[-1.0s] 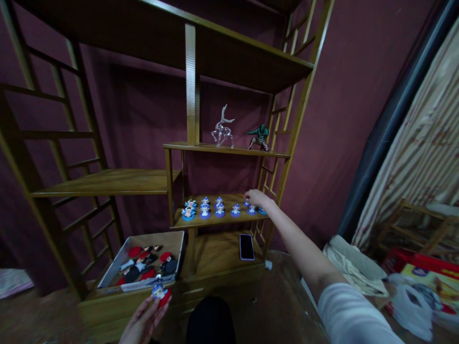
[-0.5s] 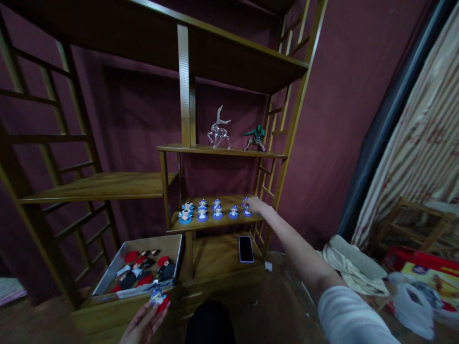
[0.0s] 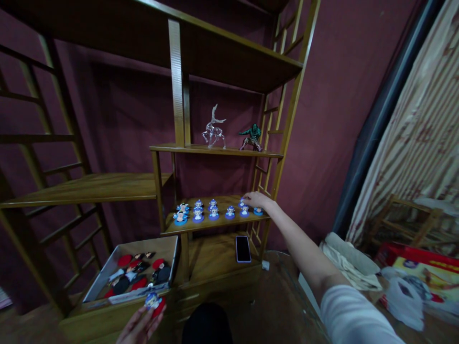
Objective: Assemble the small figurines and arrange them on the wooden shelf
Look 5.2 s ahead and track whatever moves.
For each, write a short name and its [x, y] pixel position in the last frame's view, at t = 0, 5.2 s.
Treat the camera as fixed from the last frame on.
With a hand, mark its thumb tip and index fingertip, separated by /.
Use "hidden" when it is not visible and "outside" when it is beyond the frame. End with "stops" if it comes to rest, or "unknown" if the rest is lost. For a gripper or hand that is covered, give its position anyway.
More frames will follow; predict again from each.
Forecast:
right hand: [244, 203]/[243, 199] [241, 192]/[236, 190]

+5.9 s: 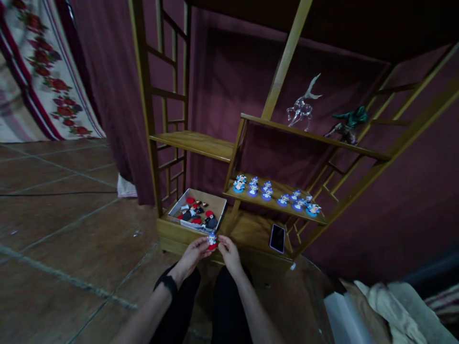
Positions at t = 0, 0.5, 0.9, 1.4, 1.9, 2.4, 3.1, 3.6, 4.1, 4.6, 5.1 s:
blue and white figurine with red base: [212, 241] [216, 245] [216, 242] [212, 242] [213, 243] [212, 243] [214, 243] [215, 245] [216, 246] [217, 249] [217, 251]
left hand: [211, 245]/[212, 240] [214, 245]/[213, 241] [213, 246]/[213, 240] [211, 242]/[210, 240] [211, 243]/[211, 243] [212, 243]/[211, 243] [213, 244]/[213, 243] [215, 245]/[213, 246] [217, 246]/[214, 248] [219, 250]/[216, 249] [219, 253]/[219, 255]
right hand: [220, 245]/[219, 237] [216, 247]/[214, 242] [216, 247]/[217, 240] [215, 246]/[215, 245] [216, 245]/[217, 247] [215, 246]/[216, 249] [216, 246]/[217, 248] [217, 247]/[216, 249] [219, 249]/[218, 250] [221, 251]/[220, 252] [222, 251]/[220, 254]

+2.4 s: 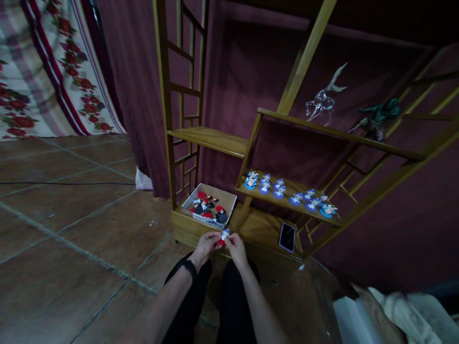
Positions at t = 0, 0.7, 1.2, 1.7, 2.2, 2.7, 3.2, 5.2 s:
blue and white figurine with red base: [224, 236] [225, 236] [226, 238] [227, 240] [228, 243] [228, 244] [230, 243] [232, 240]
left hand: [223, 236]/[223, 236] [224, 237]/[224, 236] [226, 238]/[224, 239] [228, 240]/[225, 241] [230, 243]/[227, 242] [230, 246]/[230, 248] [231, 244]/[230, 245] [228, 238]/[226, 238]
right hand: [226, 239]/[227, 242] [227, 239]/[228, 241] [228, 241]/[227, 242] [230, 242]/[229, 244] [232, 245]/[230, 245] stops

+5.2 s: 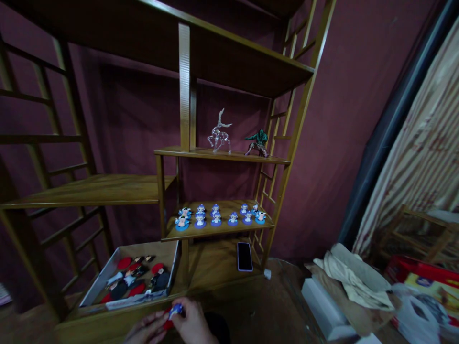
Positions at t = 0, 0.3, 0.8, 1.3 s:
blue and white figurine with red base: [174, 313] [172, 316] [175, 312] [206, 244]
right hand: [176, 317]/[172, 306] [175, 320]/[171, 309] [179, 313]/[177, 301] [212, 243]/[210, 237]

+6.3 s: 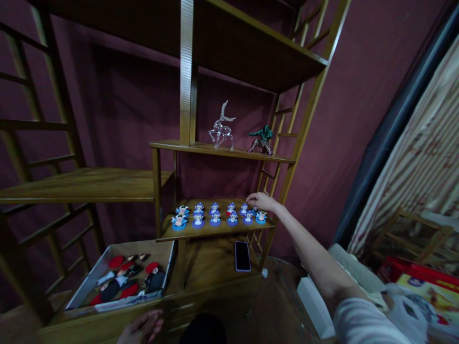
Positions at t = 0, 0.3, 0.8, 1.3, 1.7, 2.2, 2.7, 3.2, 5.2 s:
left hand: [160, 315]/[161, 315] [163, 316]/[162, 316] [162, 318]/[161, 317] [163, 317]/[161, 317] [160, 316]/[161, 317] [163, 316]/[161, 318] [162, 315]/[161, 319] [150, 320]/[152, 319] [130, 298]/[132, 288]
right hand: [250, 204]/[246, 203] [247, 217]/[243, 215] [247, 218]/[244, 216] [233, 220]/[228, 216] [234, 221]/[227, 219] [233, 221]/[226, 219] [231, 210]/[227, 208] [178, 299]/[167, 302] [158, 282]/[154, 276]

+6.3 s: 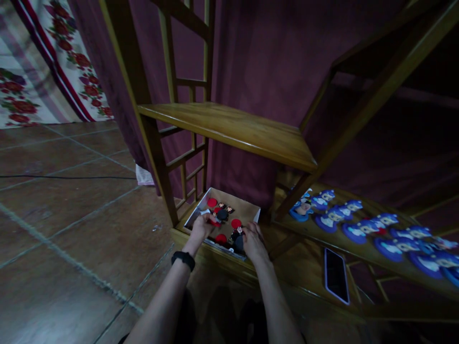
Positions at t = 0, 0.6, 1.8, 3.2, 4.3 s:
dark-haired figurine with black base: [223, 213] [223, 213] [217, 219] [237, 220] [232, 224]
small white figurine with red base: [212, 221] [201, 211] hidden hidden hidden
left hand: [216, 227]/[217, 223] [200, 209]/[199, 206] [219, 223]/[217, 219] unknown
right hand: [246, 235]/[240, 230] [239, 229]/[234, 225] [242, 221]/[241, 216] [237, 223]/[236, 218] [237, 228]/[233, 223]

